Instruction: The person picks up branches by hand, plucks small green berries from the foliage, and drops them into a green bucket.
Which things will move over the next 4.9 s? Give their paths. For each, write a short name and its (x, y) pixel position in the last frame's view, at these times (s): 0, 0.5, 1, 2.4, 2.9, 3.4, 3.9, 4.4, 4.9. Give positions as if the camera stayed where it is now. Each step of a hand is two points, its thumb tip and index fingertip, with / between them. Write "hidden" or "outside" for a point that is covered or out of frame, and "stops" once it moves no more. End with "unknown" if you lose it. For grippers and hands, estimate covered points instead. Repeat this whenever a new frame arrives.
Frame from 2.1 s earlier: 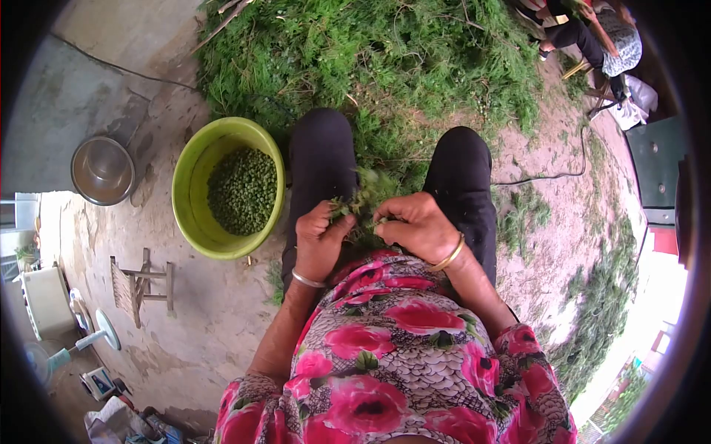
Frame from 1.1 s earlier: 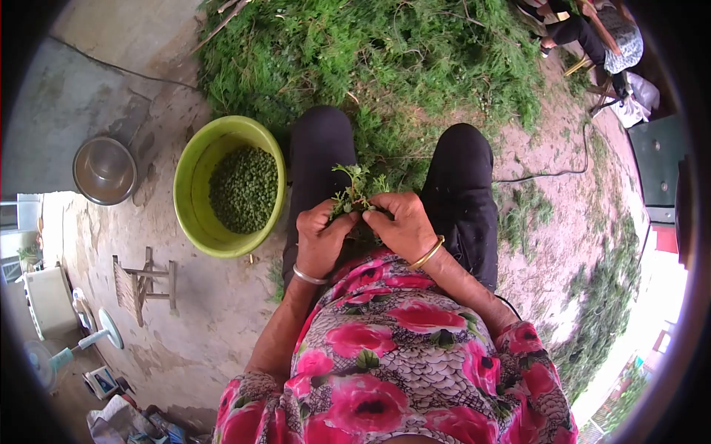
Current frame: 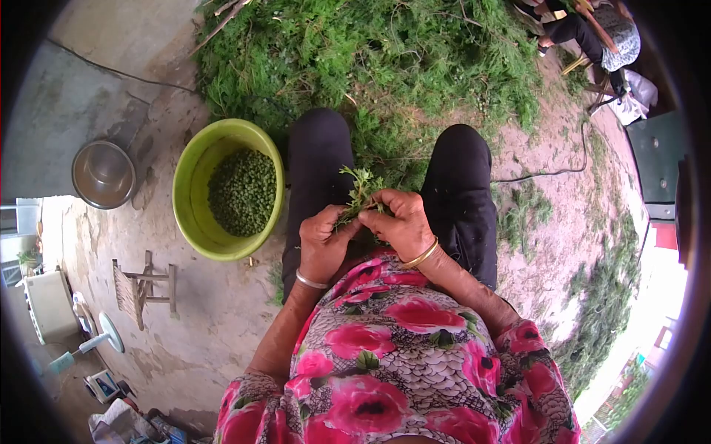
small cypress sprig: (359, 196) (356, 205) (341, 197) (350, 208) (349, 204) (353, 203) (356, 203) (349, 204) (362, 219)
left hand: (353, 220)/(353, 213) (350, 218)/(348, 207) (329, 205)/(333, 206) (339, 210)/(342, 210) (341, 211)/(345, 204) (345, 211)/(350, 214) (346, 210)/(350, 216) (337, 207)/(339, 208) (355, 219)/(358, 220)
right hand: (367, 213)/(369, 210) (386, 197)/(381, 194) (365, 212)/(361, 209) (396, 181)/(391, 193) (361, 218)/(354, 209) (357, 216)/(362, 218) (364, 216)/(361, 216) (383, 203)/(376, 205) (371, 200)/(376, 199)

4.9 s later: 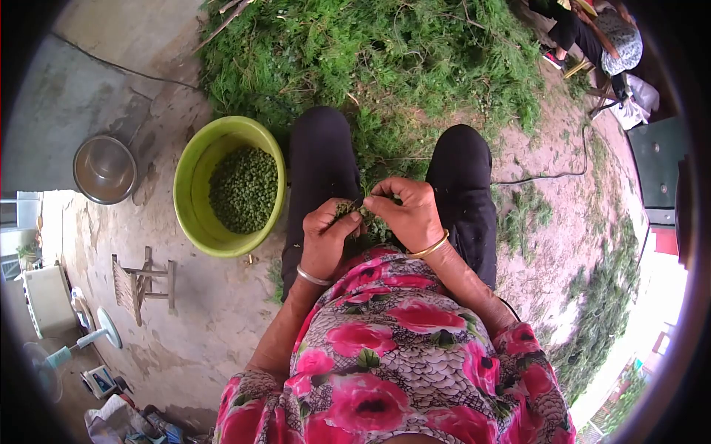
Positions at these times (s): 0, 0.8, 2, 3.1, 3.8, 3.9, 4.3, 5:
small cypress sprig: (362, 215) (361, 201) (321, 206) (307, 201) (320, 181) (321, 181) (335, 183) (335, 185)
left hand: (356, 215)/(359, 217) (355, 213)/(359, 215) (295, 201)/(300, 189) (325, 224)/(343, 216) (342, 220)/(341, 205) (342, 219)/(341, 206) (354, 219)/(356, 219) (352, 223)/(352, 215)
right hand: (372, 197)/(377, 196) (365, 210)/(373, 209) (368, 220)/(366, 193) (367, 247)/(365, 239) (351, 236)/(352, 202) (352, 234)/(353, 204) (364, 223)/(365, 214) (367, 222)/(365, 215)

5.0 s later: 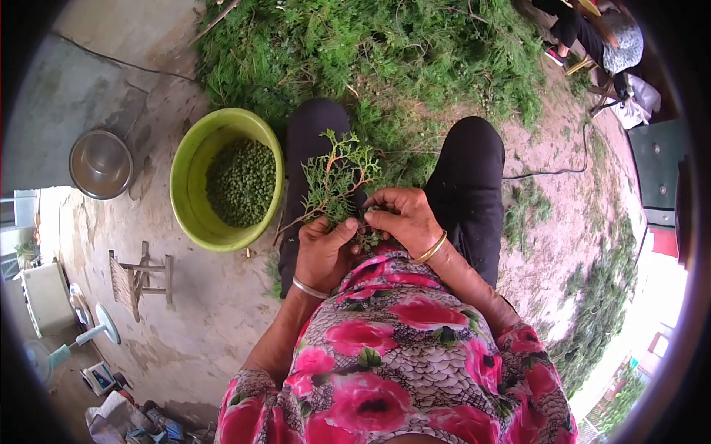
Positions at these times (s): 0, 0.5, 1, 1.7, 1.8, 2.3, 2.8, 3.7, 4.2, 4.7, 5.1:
small cypress sprig: (337, 180) (344, 182) (332, 182) (332, 180) (330, 177) (331, 177) (328, 178) (329, 176) (320, 172) (302, 185) (290, 176)
handful of green berries: hidden hidden (407, 199) hidden hidden hidden hidden hidden (420, 176) (204, 136) hidden
left hand: (353, 220)/(354, 211) (358, 222)/(359, 214) (347, 220)/(349, 218) (343, 214)/(348, 212) (341, 213)/(346, 214) (346, 209)/(349, 210) (342, 207)/(345, 208) (344, 207)/(347, 207) (339, 205)/(341, 205) (333, 210)/(336, 206) (297, 221)/(303, 218)
right hand: (369, 218)/(367, 211) (376, 211)/(372, 208) (416, 185)/(408, 185) (377, 201)/(375, 199) (393, 192)/(388, 191) (370, 219)/(368, 206) (380, 227)/(379, 219) (380, 223)/(378, 224) (435, 161)/(409, 155) (228, 84)/(237, 81) (388, 132)/(388, 126)

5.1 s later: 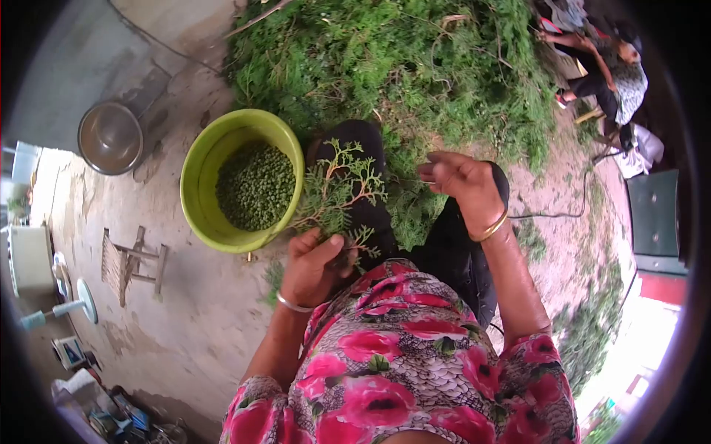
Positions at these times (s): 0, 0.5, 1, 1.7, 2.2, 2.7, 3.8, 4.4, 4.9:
small cypress sprig: (339, 191) (542, 190) hidden hidden hidden hidden hidden hidden hidden
large forked cypress branch: hidden hidden hidden hidden hidden (416, 123) (469, 70) (450, 73) (465, 60)
left hand: (340, 235)/(345, 233) (352, 218)/(355, 217) (389, 129)/(386, 128) (417, 198)/(411, 196) (416, 205)/(412, 197) (408, 118)/(408, 112) (442, 54)/(439, 50) (411, 29)/(411, 38) (434, 41)/(433, 40)
right hand: (436, 167)/(431, 160) (553, 220)/(549, 221) (578, 196)/(573, 191) (488, 104)/(486, 111) (500, 104)/(497, 115) (492, 98)/(489, 107) (465, 96)/(475, 107) (462, 100)/(474, 108) (488, 73)/(485, 100)

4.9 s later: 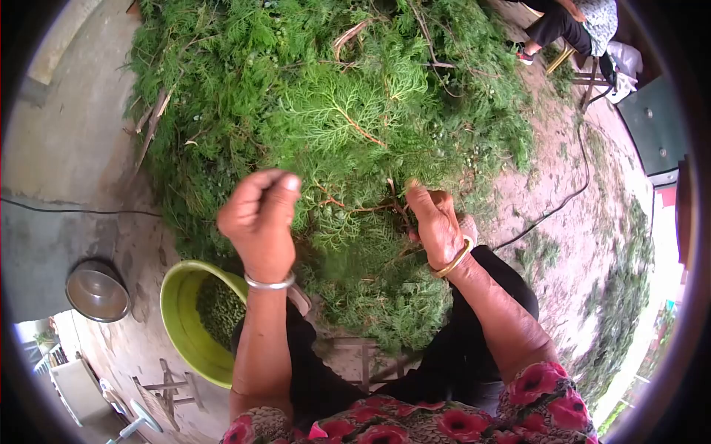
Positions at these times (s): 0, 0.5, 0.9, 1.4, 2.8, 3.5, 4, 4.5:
large forked cypress branch: (364, 161) (338, 175) (341, 194) (349, 192) (352, 189) (341, 194) (345, 195) (344, 213)
left hand: (286, 179)/(285, 174) (360, 210)/(343, 211) (348, 206)/(341, 212) (345, 213)/(346, 199) (342, 207)/(346, 198) (341, 203)/(342, 193) (345, 204)/(342, 198) (341, 211)/(326, 197)
right hand: (412, 173)/(420, 221) (380, 204)/(401, 236) (380, 197)/(400, 234) (377, 204)/(399, 234) (386, 212)/(391, 226) (384, 224)/(401, 234) (384, 204)/(398, 232) (375, 217)/(395, 246)

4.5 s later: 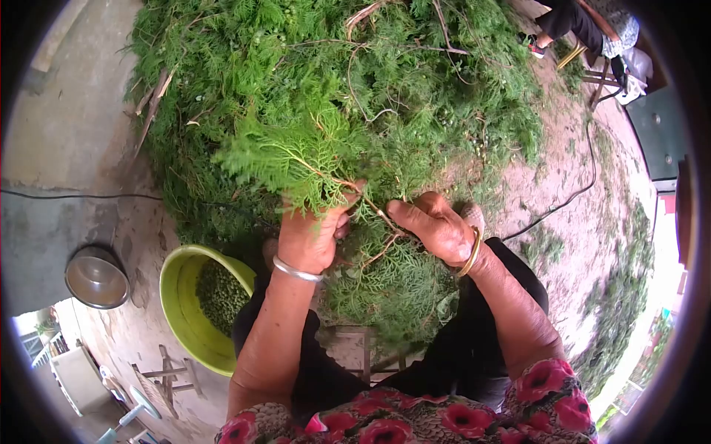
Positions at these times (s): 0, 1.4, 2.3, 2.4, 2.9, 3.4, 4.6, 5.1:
large forked cypress branch: (358, 198) (378, 214) (383, 171) (382, 177) (390, 179) (421, 159) (389, 185) (387, 184)
handful of green berries: hidden (262, 170) hidden hidden hidden (316, 212) hidden hidden
left hand: (354, 195)/(338, 180) (261, 169)/(264, 163) (343, 194)/(334, 173) (353, 201)/(343, 178) (361, 211)/(357, 219) (318, 193)/(320, 191) (383, 225)/(374, 198) (380, 220)/(366, 183)
right hand: (391, 203)/(410, 235) (405, 197)/(420, 228) (400, 182)/(435, 211) (398, 184)/(434, 212) (406, 182)/(434, 211) (441, 150)/(462, 185) (408, 190)/(435, 209) (406, 192)/(441, 214)

